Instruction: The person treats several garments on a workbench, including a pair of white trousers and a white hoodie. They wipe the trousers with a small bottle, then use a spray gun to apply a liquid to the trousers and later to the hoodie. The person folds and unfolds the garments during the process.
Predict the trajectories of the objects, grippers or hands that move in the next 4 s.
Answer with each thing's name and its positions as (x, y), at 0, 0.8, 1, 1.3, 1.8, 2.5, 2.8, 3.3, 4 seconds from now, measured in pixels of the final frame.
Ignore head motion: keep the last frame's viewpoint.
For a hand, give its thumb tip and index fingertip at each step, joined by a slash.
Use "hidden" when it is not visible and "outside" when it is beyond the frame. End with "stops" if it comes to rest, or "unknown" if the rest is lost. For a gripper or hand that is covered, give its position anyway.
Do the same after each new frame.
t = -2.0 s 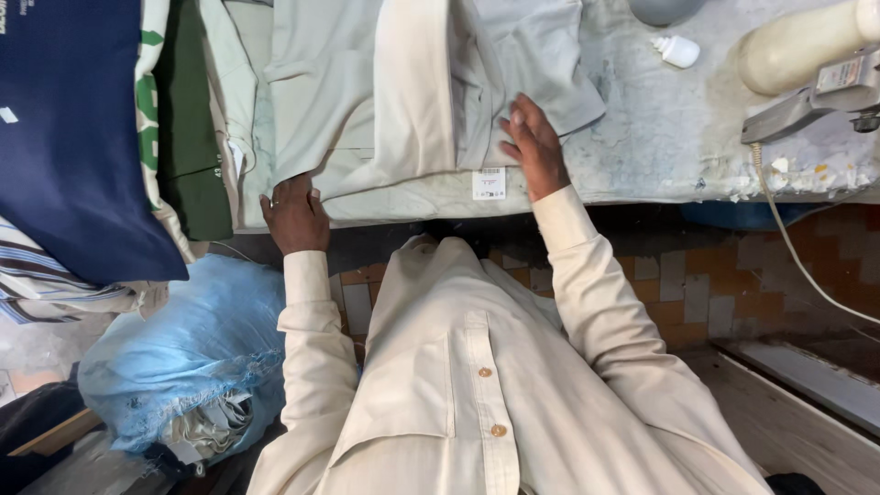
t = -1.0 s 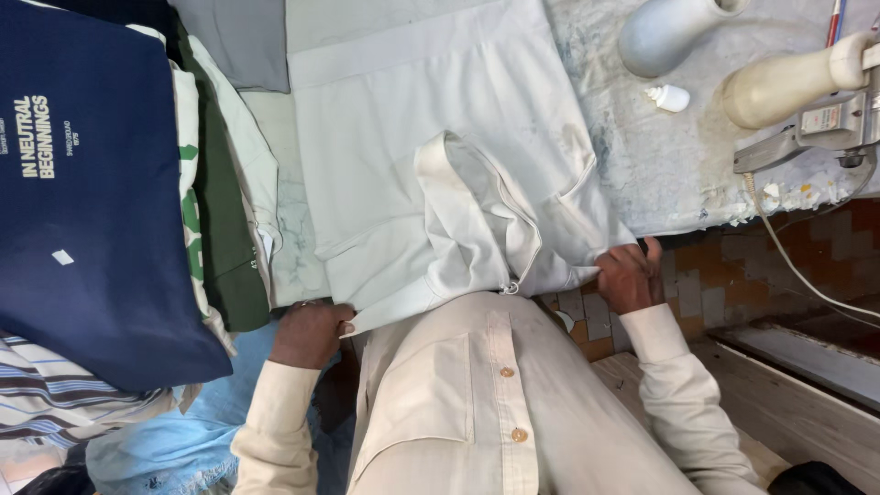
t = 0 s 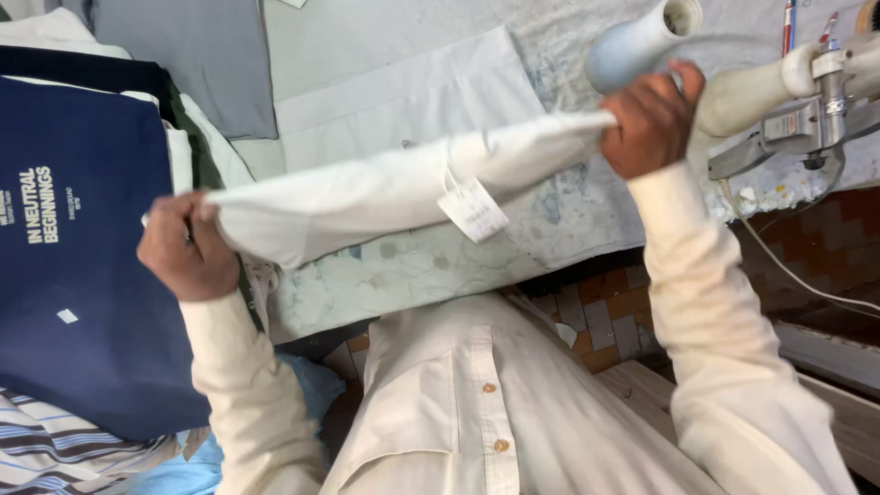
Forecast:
white sweatshirt with small print and hang tag: (413, 179) (413, 139) (408, 140) (408, 140) (436, 188) (436, 183) (434, 185) (455, 201) outside
left hand: (208, 193)/(208, 203) (341, 188)/(302, 160) (318, 232)/(278, 235) (294, 211)/(297, 219) (329, 191)/(321, 181) (339, 239)/(315, 242) (332, 241)/(313, 232) (319, 224)/(314, 190) outside
right hand: (608, 100)/(606, 117) (497, 150)/(502, 104) (532, 151)/(563, 114) (540, 121)/(531, 135) (558, 144)/(540, 127) (545, 194)/(567, 180) (556, 190)/(556, 182) (592, 197)/(571, 180) outside

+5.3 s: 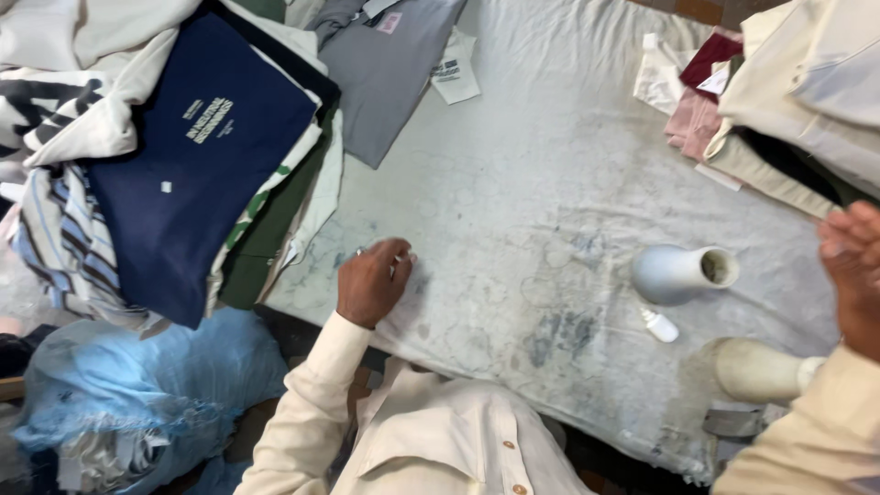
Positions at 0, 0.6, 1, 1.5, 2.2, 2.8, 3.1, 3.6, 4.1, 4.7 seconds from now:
white hoodie with black graffiti print: (89, 30) (125, 24) (137, 73) (221, 167) (420, 273) (413, 277) (422, 278) (422, 282) (417, 275) (414, 272)
left hand: (403, 257)/(401, 248) (84, 17)/(57, 8) (416, 251)/(401, 231) (341, 335)/(336, 308) (324, 275)/(303, 249) (386, 330)/(384, 308) (446, 370)/(459, 336) (406, 361)/(422, 353) (522, 370)/(533, 329) (526, 391)/(562, 336)
right hand: (785, 283)/(805, 253) (449, 365)/(456, 348) (476, 303)/(434, 276) (546, 334)/(538, 309) (507, 383)/(509, 382) (624, 436)/(637, 420) (668, 448)/(668, 436) (629, 436)/(642, 436) (555, 374)/(565, 368) (561, 372)/(576, 375)

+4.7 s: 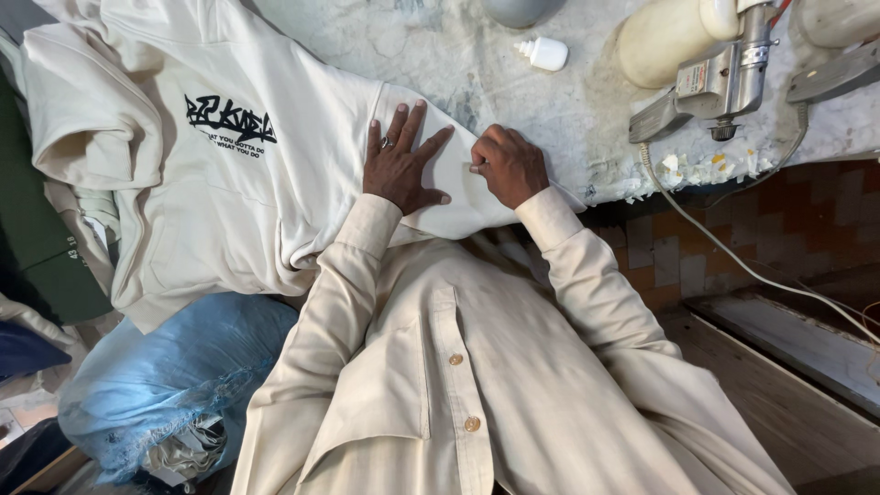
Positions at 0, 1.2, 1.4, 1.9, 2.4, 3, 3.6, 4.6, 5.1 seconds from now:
white hoodie with black graffiti print: (234, 158) (234, 158) (234, 158) (236, 163) (243, 165) (273, 163) (240, 169) (195, 177) (269, 153)
left hand: (447, 204)/(451, 125) (419, 131)/(396, 84) (467, 170)/(443, 118) (390, 180)/(384, 151) (366, 209)/(373, 187) (207, 230)/(226, 193) (251, 246)/(244, 232) (159, 164)/(101, 126) outside
right hand: (467, 165)/(479, 158) (714, 169)/(741, 166) (641, 190)/(644, 199) (565, 239)/(575, 227) (618, 235)/(628, 219) (339, 253)/(350, 203) (343, 157)/(348, 123) (590, 245)/(595, 230) (409, 229)/(424, 202)

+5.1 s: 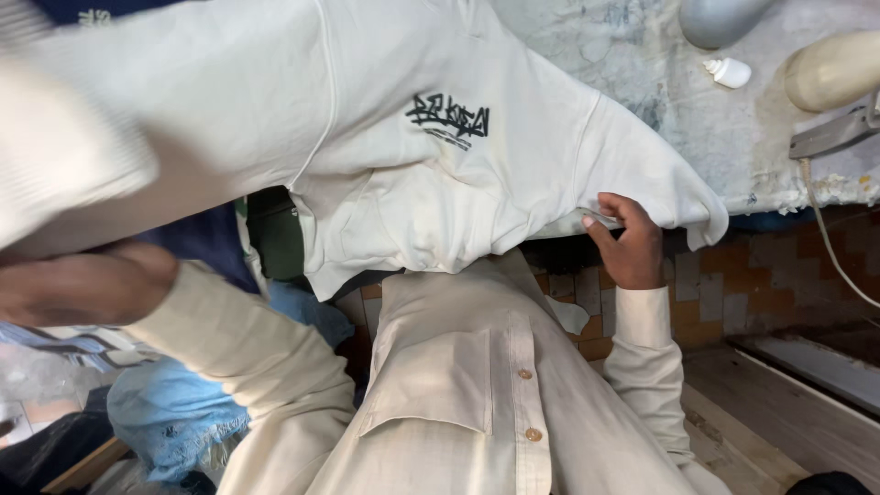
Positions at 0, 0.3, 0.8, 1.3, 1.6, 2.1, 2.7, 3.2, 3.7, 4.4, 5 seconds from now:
white hoodie with black graffiti print: (440, 144) (452, 150) (507, 186) (439, 175) (359, 419) (447, 391) (502, 115) (469, 140) (507, 170) (478, 138) (469, 127)
left hand: (25, 258)/(16, 194) (386, 225)/(374, 188) (377, 34)/(374, 38) (280, 79)/(269, 50) (193, 279)/(186, 249) (294, 99)/(291, 80) (468, 68)/(462, 56) (370, 230)/(299, 237) (268, 272)/(258, 243) (128, 164)/(123, 144) (27, 194)/(12, 188)
right hand: (588, 221)/(602, 197) (543, 150)/(511, 154) (606, 241)/(597, 213) (583, 374)/(582, 339) (588, 384)/(580, 371) (733, 388)/(730, 360) (649, 170)/(651, 171) (548, 234)/(536, 226) (614, 231)/(610, 247) (598, 241)/(620, 235) (418, 164)/(423, 103)

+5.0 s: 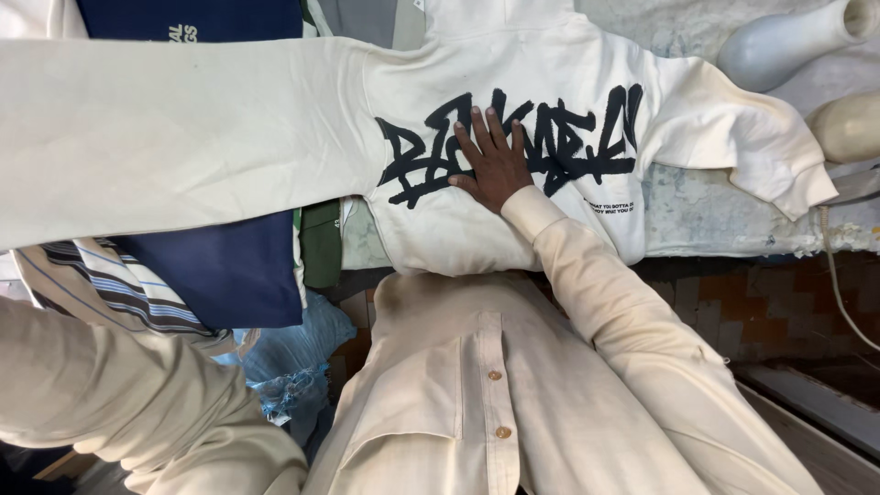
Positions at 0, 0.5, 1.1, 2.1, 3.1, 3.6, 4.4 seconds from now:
white hoodie with black graffiti print: (502, 151) (510, 141) (509, 145) (484, 144) (493, 139) (483, 142) (479, 142)
left hand: (73, 193)/(58, 186) (150, 131)/(113, 136) (470, 137)/(443, 99) (331, 134)/(369, 115) outside (414, 116)/(404, 108) (543, 181)/(527, 166)
right hand: (444, 180)/(454, 121) (480, 229)/(476, 202) (781, 198)/(811, 190) (513, 195)/(512, 143) (539, 191)/(566, 145) (549, 174)/(572, 130) (575, 172)/(560, 166)

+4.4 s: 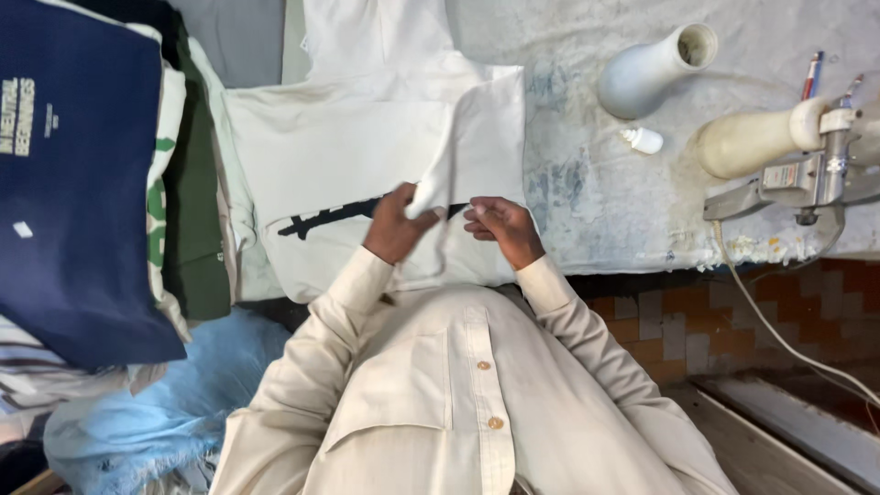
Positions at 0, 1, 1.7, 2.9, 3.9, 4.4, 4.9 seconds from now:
white hoodie with black graffiti print: (385, 172) (385, 176) (380, 179) (379, 181) (379, 181) (371, 175) (356, 180)
spray gun with cream bottle: (784, 158) (784, 158) (784, 158) (666, 296) (658, 305) (756, 161) (764, 151)
left hand: (444, 208)/(431, 193) (404, 103)/(382, 98) (530, 220)/(517, 177) (550, 219)/(528, 184) (544, 221)/(525, 188) (389, 103)/(329, 93) (197, 186)/(155, 177)
right hand: (470, 199)/(460, 193) (511, 146)/(511, 140) (646, 210)/(657, 197) (644, 329)/(662, 301) (643, 340)/(660, 316) (737, 172)/(775, 146) (698, 222)/(737, 219)

